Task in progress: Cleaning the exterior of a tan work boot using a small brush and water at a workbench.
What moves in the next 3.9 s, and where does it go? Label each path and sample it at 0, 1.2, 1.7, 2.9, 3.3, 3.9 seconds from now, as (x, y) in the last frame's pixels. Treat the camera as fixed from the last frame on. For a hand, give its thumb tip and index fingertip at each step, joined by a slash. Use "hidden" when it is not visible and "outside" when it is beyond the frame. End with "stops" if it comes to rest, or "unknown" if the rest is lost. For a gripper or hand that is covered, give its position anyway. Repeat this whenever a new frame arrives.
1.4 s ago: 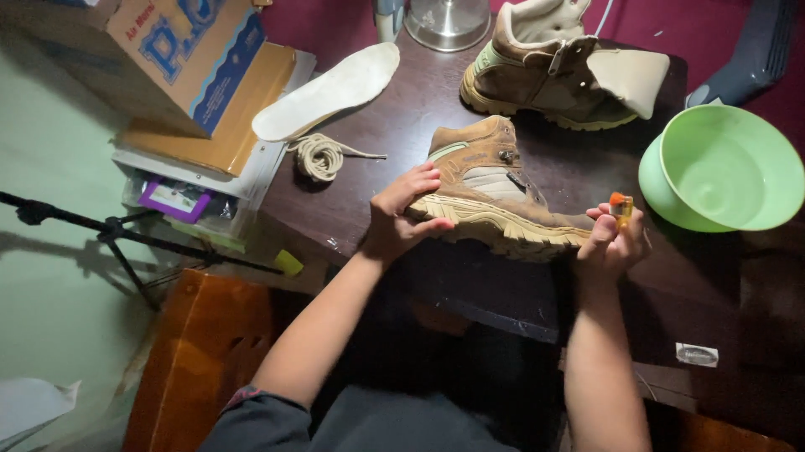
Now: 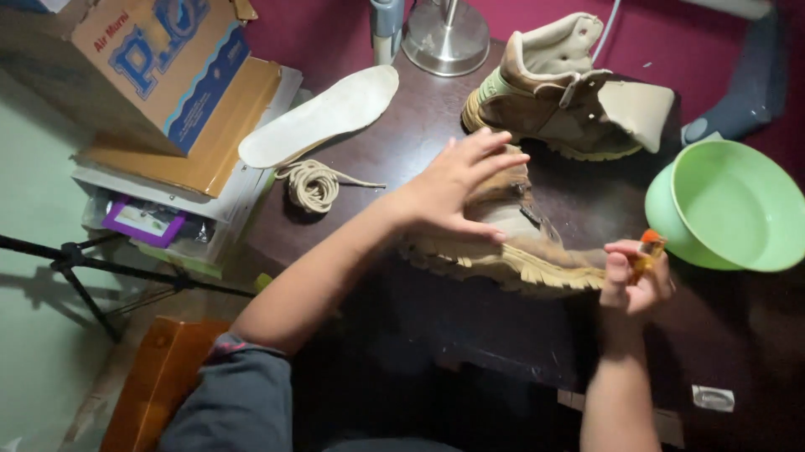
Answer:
tan work boot: (506, 229) (509, 253) (511, 279) (534, 250) (538, 247) (576, 153)
yellow toothbrush with orange head: (646, 256) (587, 242) hidden (635, 259) stops
left hand: (502, 239)/(527, 161) (492, 205)/(510, 161) (494, 229)/(529, 157) (487, 241)/(520, 184) (481, 216)/(508, 160) (467, 264)/(499, 134)
right hand: (620, 251)/(616, 249) (600, 229)/(593, 215) (574, 243)/(584, 218) (555, 230)/(563, 191) (567, 229)/(588, 198) (535, 185)/(542, 161)

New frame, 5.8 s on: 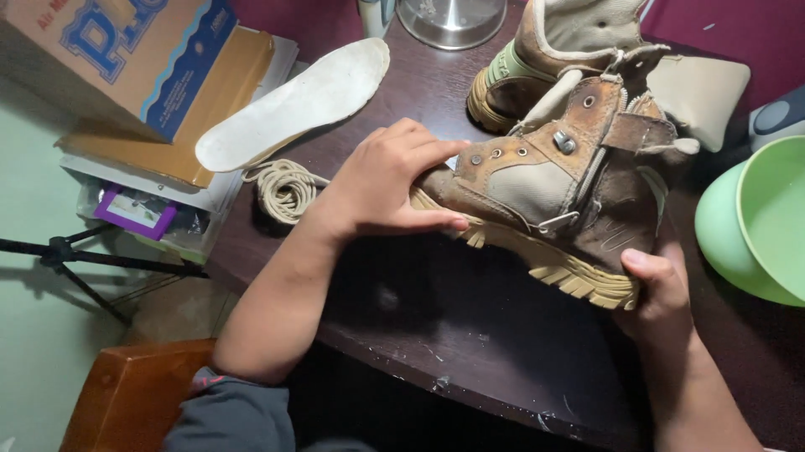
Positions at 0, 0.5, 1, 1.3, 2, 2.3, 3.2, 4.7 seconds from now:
tan work boot: (547, 195) (525, 206) (527, 206) (530, 208) (537, 205) (537, 205) (534, 210) (534, 211)
left hand: (464, 228)/(465, 151) (449, 221)/(401, 203) (454, 225)/(402, 205) (457, 223)/(422, 194) (481, 187)/(474, 198) (494, 177)/(493, 159) (514, 198)/(498, 199) (540, 196)/(518, 114)
right hand: (631, 252)/(620, 180) (603, 249)/(564, 204) (603, 253)/(568, 209) (600, 253)/(568, 210) (603, 250)/(577, 201) (603, 252)/(577, 203) (600, 251)/(570, 202) (597, 252)/(569, 197)

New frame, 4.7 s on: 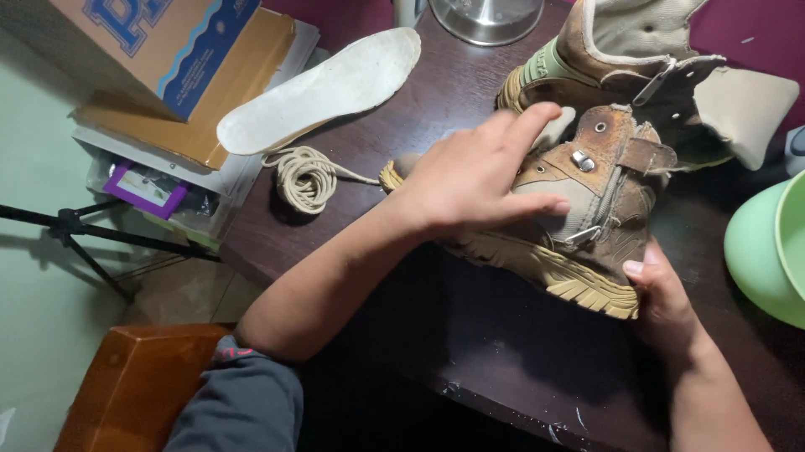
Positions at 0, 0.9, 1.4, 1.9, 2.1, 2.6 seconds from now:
left hand: (578, 201)/(558, 115) (540, 157)/(518, 173) (457, 242)/(507, 162) (466, 228)/(503, 166) (458, 212)/(498, 163) (458, 210)/(467, 213)
right hand: (625, 263)/(597, 204) (627, 263)/(595, 216) (643, 254)/(671, 190) (617, 282)/(662, 196) (620, 275)/(656, 191) (599, 280)/(655, 196)

